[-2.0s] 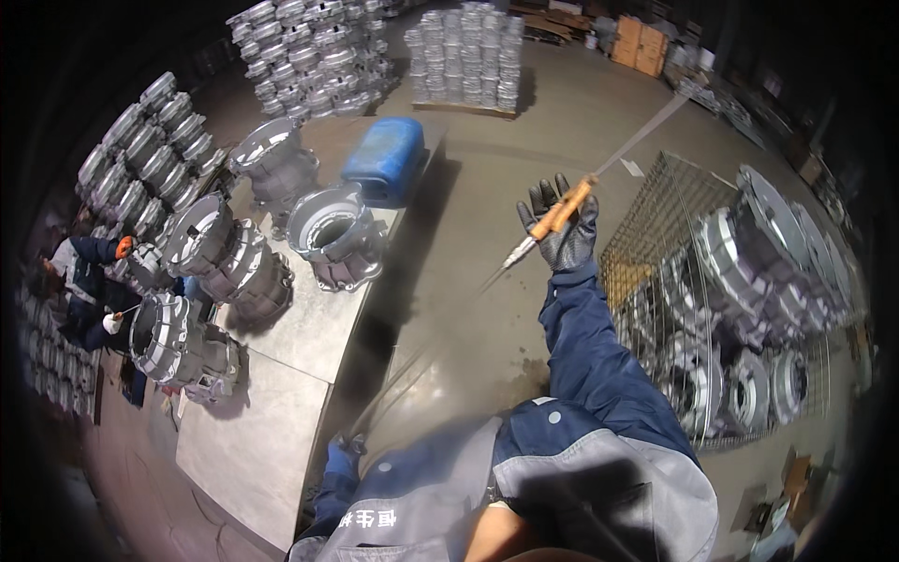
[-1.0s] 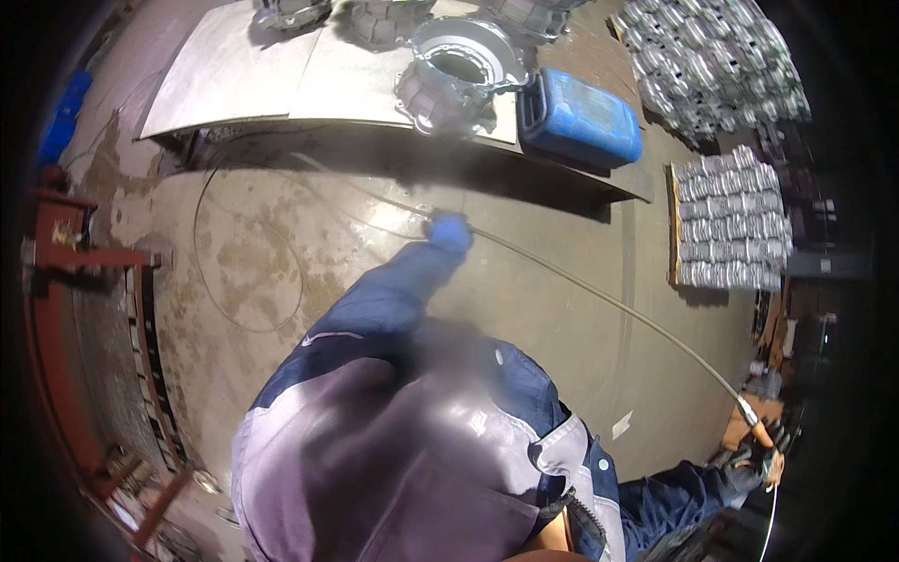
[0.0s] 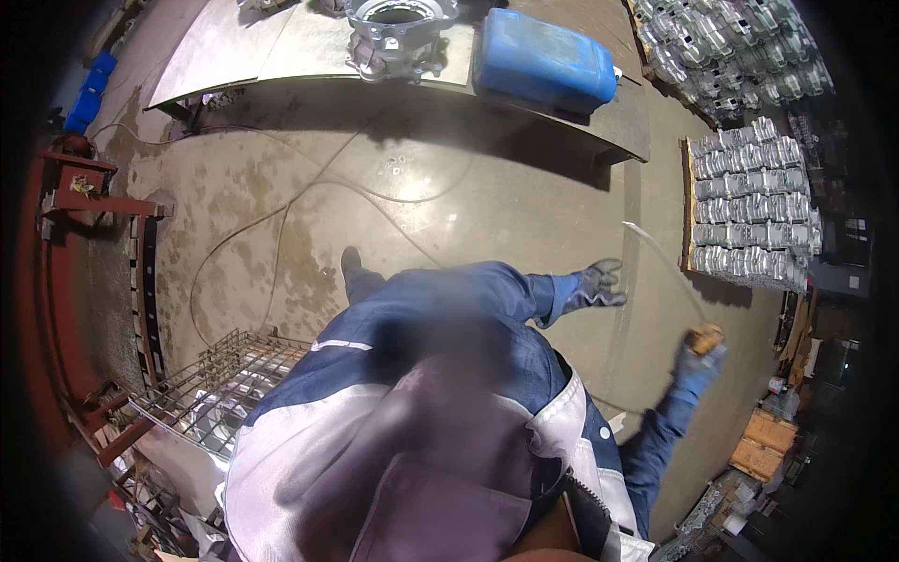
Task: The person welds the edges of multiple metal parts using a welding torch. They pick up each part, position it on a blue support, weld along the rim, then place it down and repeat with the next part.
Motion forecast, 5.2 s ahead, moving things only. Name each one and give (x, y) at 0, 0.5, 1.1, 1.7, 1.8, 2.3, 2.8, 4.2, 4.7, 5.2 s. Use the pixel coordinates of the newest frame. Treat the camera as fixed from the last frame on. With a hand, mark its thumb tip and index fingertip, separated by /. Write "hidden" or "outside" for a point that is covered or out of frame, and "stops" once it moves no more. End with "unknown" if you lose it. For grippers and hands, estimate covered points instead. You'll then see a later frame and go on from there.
orange air gun with long nozzle and hose: (704, 339) (607, 290) (551, 211) (510, 47) (521, 87) (535, 152) hidden (564, 61) (608, 71) (580, 90)
round cast aluminum housing: (400, 21) (400, 21) (400, 21) (397, 13) (397, 17) outside outside (561, 31) stops
left hand: (620, 294)/(621, 268) (602, 241)/(608, 244) (485, 140)/(486, 143) (415, 53)/(402, 41) (412, 62)/(405, 55) (405, 12)/(402, 10) outside (501, 81)/(500, 83) (397, 106)/(392, 104) (414, 109)/(413, 104)
right hand: (698, 336)/(711, 336) (591, 295)/(615, 285) (540, 220)/(543, 198) (503, 54)/(508, 48) (514, 91)/(521, 83) (523, 147)/(539, 149) (496, 182)/(522, 184) (557, 63)/(569, 61) (599, 69)/(609, 80) (569, 84)/(579, 101)

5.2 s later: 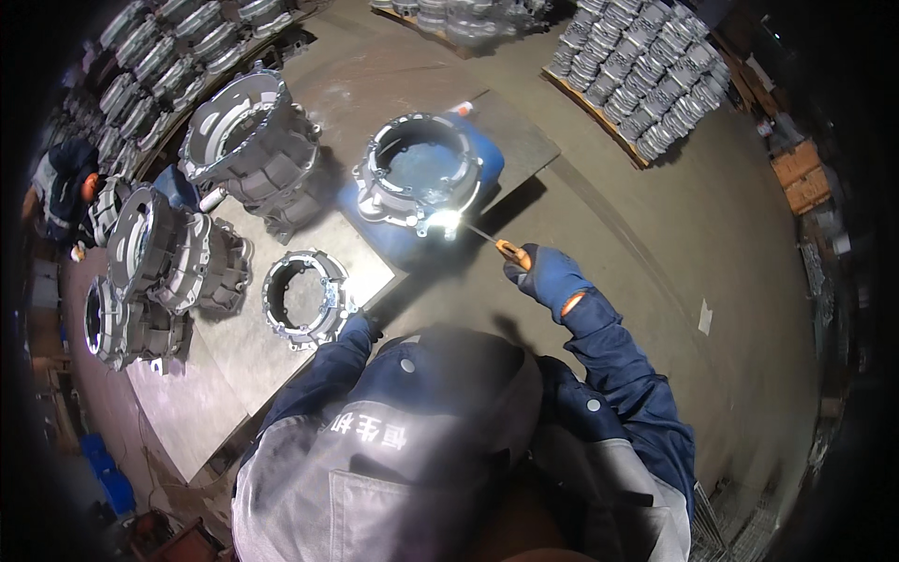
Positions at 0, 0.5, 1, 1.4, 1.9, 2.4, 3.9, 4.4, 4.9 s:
orange air gun with long nozzle and hose: (513, 253) (456, 161) (540, 247) (544, 287) (517, 263) (520, 276) (510, 286) (511, 222) (474, 230)
left hand: (380, 331)/(373, 325) (402, 251)/(388, 226) (411, 203)/(410, 193) (444, 198)/(427, 191) (419, 206)/(413, 183) (409, 206)/(401, 196) (411, 201)/(404, 193) (416, 193)/(415, 187) (370, 177)/(360, 166)
right hand: (504, 266)/(518, 259) (449, 173)/(467, 168) (533, 256)/(548, 260) (531, 287)/(529, 292) (508, 268)/(518, 277) (506, 274)/(505, 282) (496, 288)/(492, 287) (500, 227)/(506, 235) (470, 242)/(475, 237)

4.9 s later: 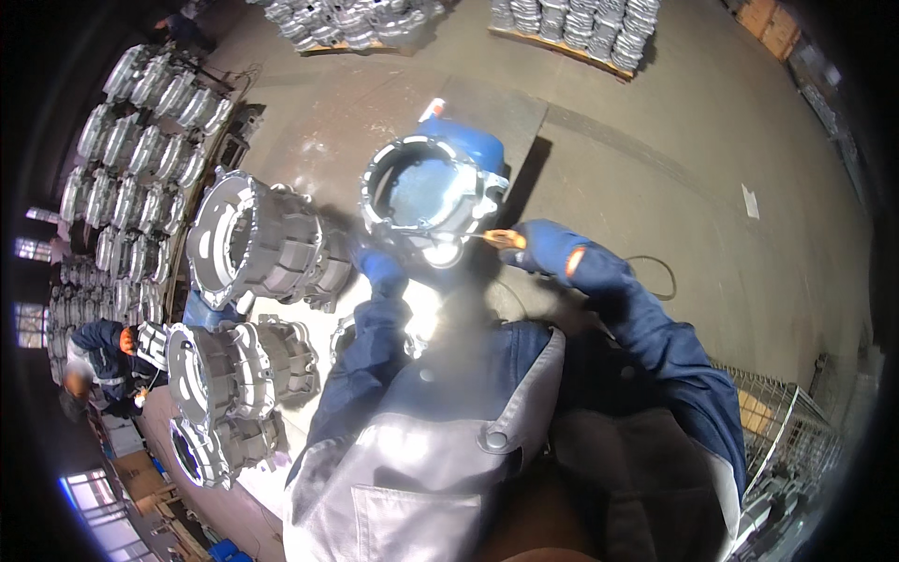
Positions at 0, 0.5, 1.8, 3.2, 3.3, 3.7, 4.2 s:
orange air gun with long nozzle and hose: (503, 239) (576, 296) (572, 257) (585, 311) (592, 307) (570, 315) (573, 305)
left hand: (380, 226)/(365, 219) (446, 222)/(437, 218) (453, 217)/(444, 218) (459, 231)/(435, 218) (470, 222)/(449, 213) (434, 231)/(432, 225) (473, 232)/(450, 223)
right hand: (505, 254)/(507, 243) (568, 304)/(564, 303) (566, 263)/(560, 264) (576, 320)/(570, 310) (576, 320)/(571, 310) (568, 312)/(562, 307) (566, 312)/(559, 310)

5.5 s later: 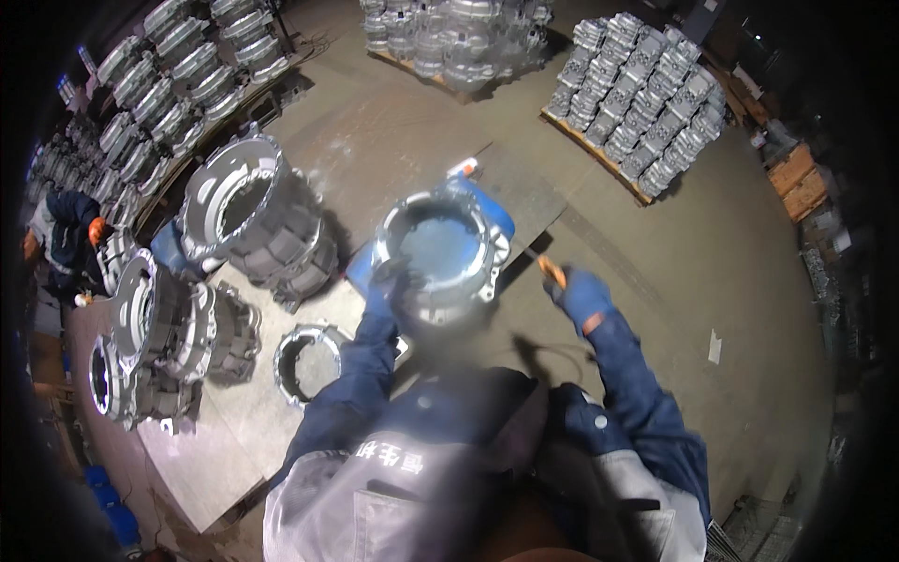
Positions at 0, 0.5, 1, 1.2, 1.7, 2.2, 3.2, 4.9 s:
orange air gun with long nozzle and hose: (552, 270) (618, 354) (564, 296) (533, 236) (511, 262) (502, 266) (537, 232) (562, 278)
round cast aluminum housing: (438, 254) (437, 252) (423, 239) (408, 228) (419, 216) (434, 215) (429, 204) (428, 206)
left hand: (402, 268)/(405, 261) (462, 204)/(459, 202) (393, 201)/(381, 192) (378, 188)/(366, 178) (378, 152)/(368, 137) (433, 157)/(421, 121) (426, 136)/(404, 116) (421, 134)/(396, 115)
right hand: (545, 284)/(558, 279) (607, 351)/(607, 343) (564, 308)/(555, 300) (526, 249)/(518, 250) (503, 259)/(503, 261) (498, 263)/(490, 256) (532, 244)/(517, 236) (553, 285)/(544, 273)

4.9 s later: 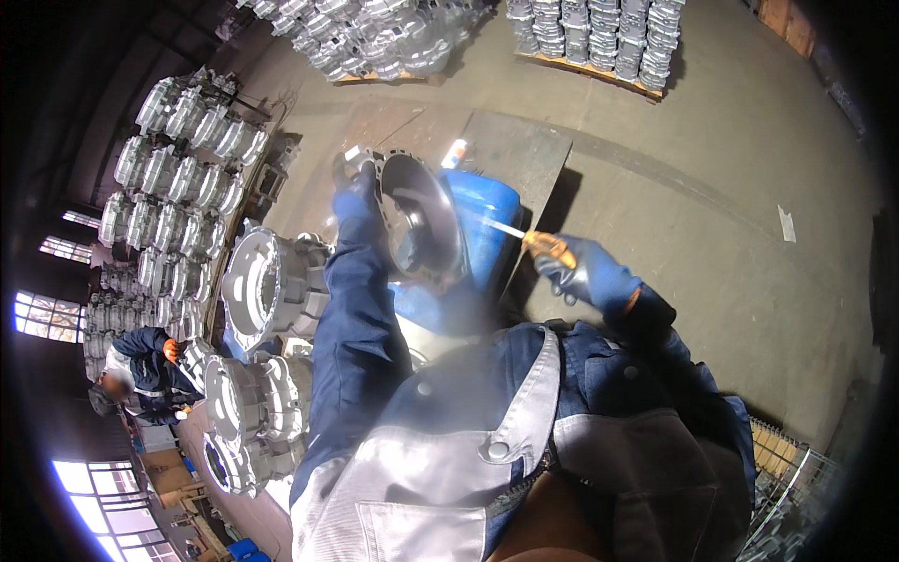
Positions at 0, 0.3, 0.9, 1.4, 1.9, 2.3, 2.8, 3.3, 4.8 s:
orange air gun with long nozzle and hose: (548, 247) (536, 219) (528, 213) (520, 216) (534, 208) (513, 190) (509, 181) (514, 180) (512, 189)
right hand: (537, 260)/(530, 248) (521, 229)/(518, 223) (514, 218)/(511, 217) (508, 229)/(505, 223) (518, 217)/(519, 217) (497, 191)/(498, 191) (495, 183)/(500, 193) (502, 180)/(500, 180) (501, 185)/(505, 206)

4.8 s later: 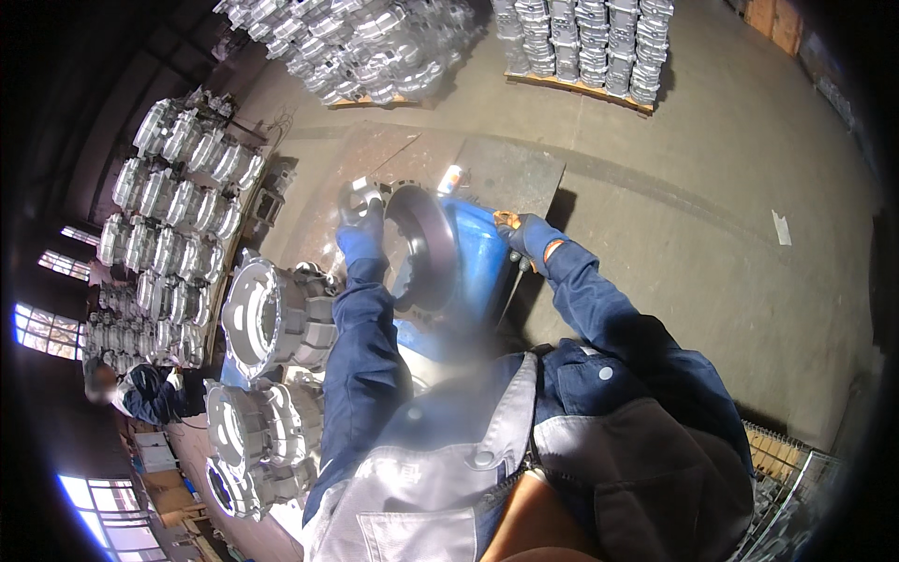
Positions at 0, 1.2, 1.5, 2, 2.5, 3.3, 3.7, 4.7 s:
orange air gun with long nozzle and hose: (507, 219) (509, 234) (510, 234) (528, 265) (567, 309) (523, 241) (511, 238) (527, 252)
right hand: (496, 216)/(501, 235) (507, 222)/(502, 242) (503, 226)/(502, 239) (517, 266)/(519, 273) (564, 323)/(549, 317) (515, 254)/(502, 242) (499, 253)/(496, 255) (512, 260)/(511, 259)

